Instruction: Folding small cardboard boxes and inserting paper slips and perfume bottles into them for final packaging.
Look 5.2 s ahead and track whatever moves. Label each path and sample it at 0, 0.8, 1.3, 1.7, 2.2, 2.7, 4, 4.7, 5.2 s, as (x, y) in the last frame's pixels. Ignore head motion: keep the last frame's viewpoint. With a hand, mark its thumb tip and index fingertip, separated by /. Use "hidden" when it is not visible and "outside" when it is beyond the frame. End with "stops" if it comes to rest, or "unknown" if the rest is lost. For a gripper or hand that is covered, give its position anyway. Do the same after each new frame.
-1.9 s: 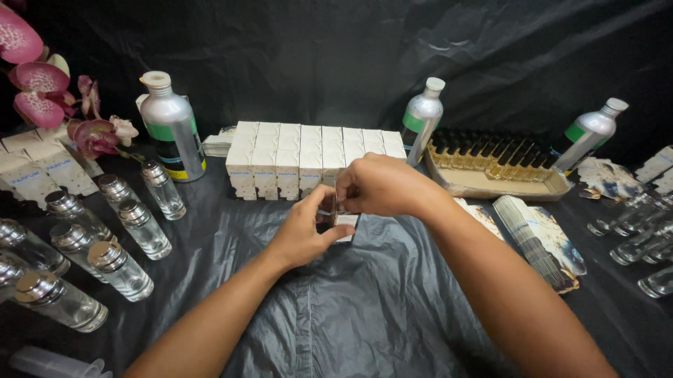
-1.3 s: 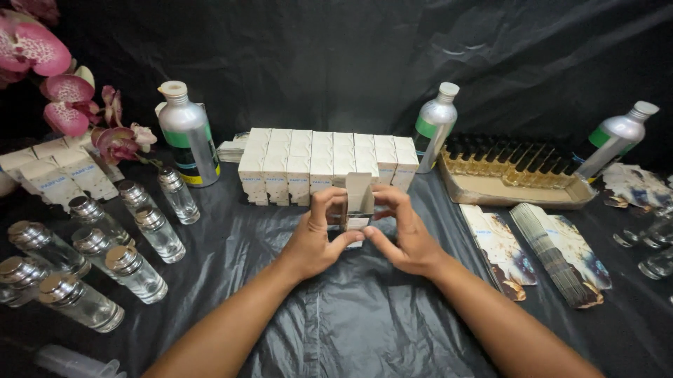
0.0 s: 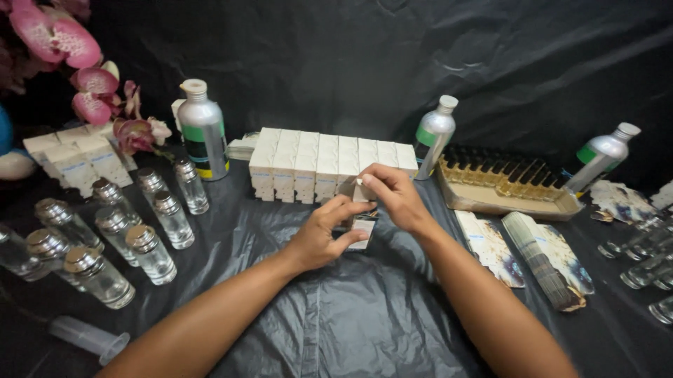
left hand: (368, 234)/(375, 207) (370, 235)/(376, 206) (370, 236)/(376, 208) (370, 236)/(376, 208) (368, 235)/(375, 206) (369, 234)/(376, 205) (363, 230)/(348, 201) (361, 223)/(358, 206) (363, 233)/(369, 199)
right hand: (363, 173)/(355, 184) (362, 180)/(358, 180) (363, 180)/(360, 182) (361, 182)/(360, 182) (361, 183)/(359, 179) (360, 181)/(359, 179) (369, 200)/(365, 195) (370, 224)/(361, 211) (379, 232)/(374, 208)

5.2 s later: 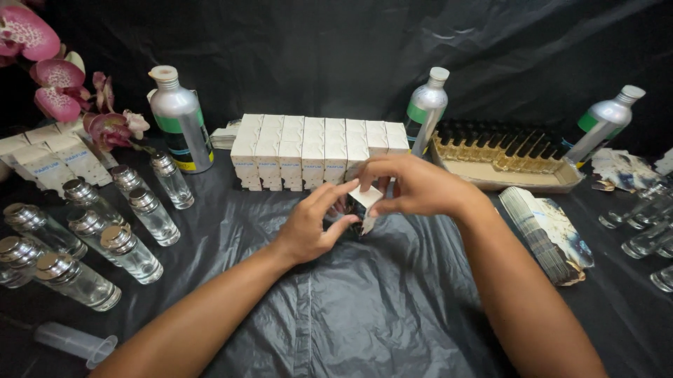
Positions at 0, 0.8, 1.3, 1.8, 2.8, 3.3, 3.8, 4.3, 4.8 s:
small printed perfume box: (364, 208) (382, 170) (375, 173) (382, 170) (370, 175) (370, 175) hidden hidden hidden
small printed perfume box: (562, 230) (562, 230) (562, 230) (562, 230) (568, 231) (507, 224) (446, 185) (366, 167) (357, 160)
left hand: (354, 218)/(358, 183) (365, 178)/(365, 153) (369, 173)/(366, 157) (376, 170)/(376, 156) (463, 233)/(462, 225) (499, 222)/(477, 196) (467, 187)/(421, 151) (372, 176)/(374, 145) (372, 153)/(365, 147)
right hand: (370, 217)/(363, 192) (386, 172)/(387, 156) (381, 182)/(383, 161) (383, 178)/(387, 154) (476, 231)/(497, 220) (499, 212)/(502, 203) (431, 169)/(430, 147) (365, 159)/(379, 115) (363, 143)/(376, 143)

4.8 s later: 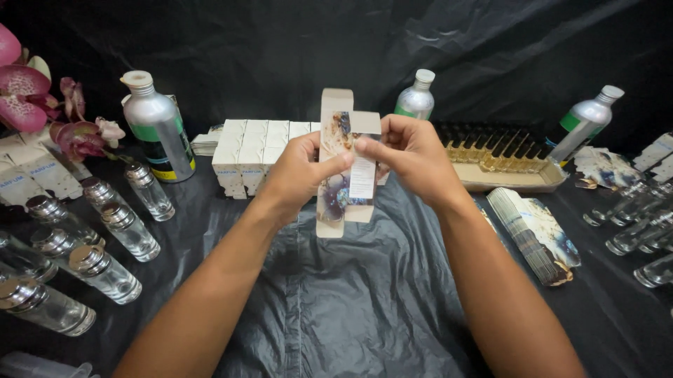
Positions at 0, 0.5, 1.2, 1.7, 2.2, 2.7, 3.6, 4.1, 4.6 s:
small printed perfume box: (346, 166) (331, 150) (342, 156) (341, 154) (332, 149) (361, 198) (337, 157) (339, 159) (343, 161)
left hand: (361, 157)/(354, 150) (339, 135)/(338, 119) (349, 144)/(352, 131) (343, 143)/(346, 128) (331, 139)/(320, 121) (353, 194)/(357, 178) (334, 136)/(336, 147) stops
right hand: (351, 146)/(365, 146) (343, 187)/(361, 172) (350, 156)/(367, 143) (343, 187)/(353, 161) (346, 178)/(356, 153) (366, 173)/(369, 126) (341, 179)/(354, 168) (333, 196)/(349, 180) (338, 195)/(353, 178)

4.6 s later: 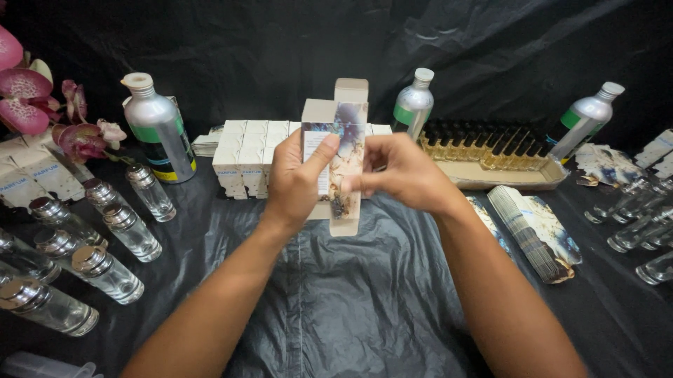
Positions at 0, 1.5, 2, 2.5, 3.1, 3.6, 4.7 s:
small printed perfume box: (336, 159) (361, 183) (370, 203) (372, 207) (373, 203) stops
left hand: (332, 135)/(335, 149) (373, 182)/(351, 158) (387, 215)/(368, 178) (388, 219)/(371, 179) stops
right hand: (336, 193)/(350, 176) (387, 125)/(375, 127) (371, 141)/(369, 149) (384, 151)/(374, 150) (375, 151)/(368, 144) (375, 151)/(369, 145) (382, 145)/(374, 136)

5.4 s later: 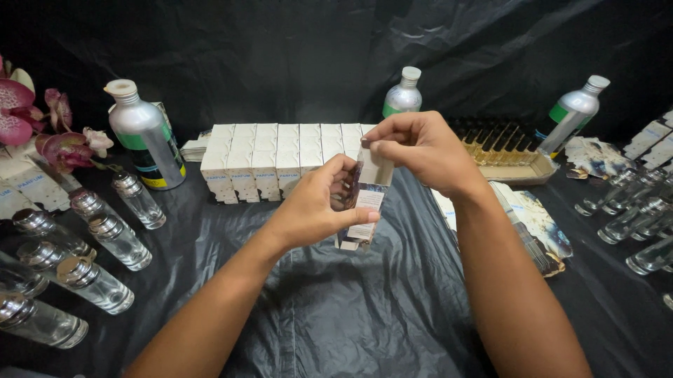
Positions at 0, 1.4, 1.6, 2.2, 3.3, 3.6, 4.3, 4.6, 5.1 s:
small printed perfume box: (364, 201) (360, 190) (354, 183) (359, 191) (353, 195) (353, 193) (363, 183) (367, 205) (402, 207)
left hand: (376, 217)/(363, 178) (370, 205)/(343, 147) (367, 193)/(332, 135) (373, 200)/(367, 161) (367, 191)/(350, 152) (367, 189)/(353, 151) (344, 207)/(332, 150) (367, 227)/(369, 194) (407, 221)/(398, 195)
right hand: (374, 147)/(363, 138) (383, 121)/(386, 114) (372, 142)/(365, 126) (391, 111)/(381, 101) (355, 165)/(358, 157) (354, 160)/(362, 156) (377, 177)/(379, 116) (374, 181)/(372, 119) (451, 135)/(454, 126)

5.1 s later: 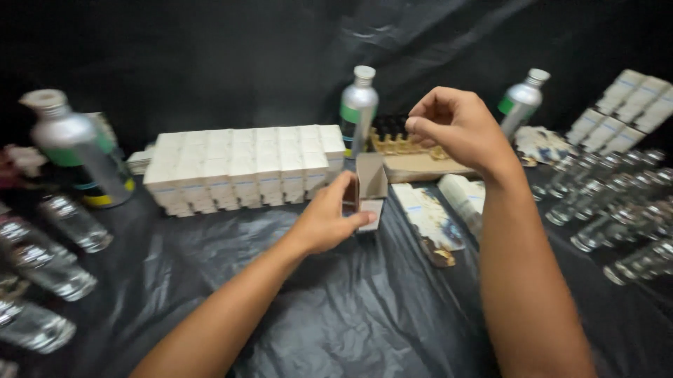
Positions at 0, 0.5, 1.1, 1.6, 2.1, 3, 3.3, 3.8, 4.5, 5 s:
small printed perfume box: (367, 205) (395, 199) (369, 206) (301, 210) (292, 221) stops
small amber perfume bottle with black cap: hidden (439, 150) (442, 138) (326, 138) (288, 196) hidden hidden hidden hidden hidden
left hand: (373, 218)/(363, 192) (400, 209)/(390, 182) (373, 217)/(366, 189) (307, 218)/(298, 192) (299, 227)/(284, 200) (300, 229)/(281, 186) (300, 228)/(273, 190) (303, 229)/(305, 195) stops
right hand: (409, 129)/(412, 120) (448, 148)/(441, 136) (447, 132)/(443, 125) (338, 126)/(341, 114) (289, 196)/(287, 185) (283, 179)/(293, 175) (302, 213)/(301, 184) (306, 167)/(304, 166) (280, 161)/(276, 174) (286, 176)/(277, 171)

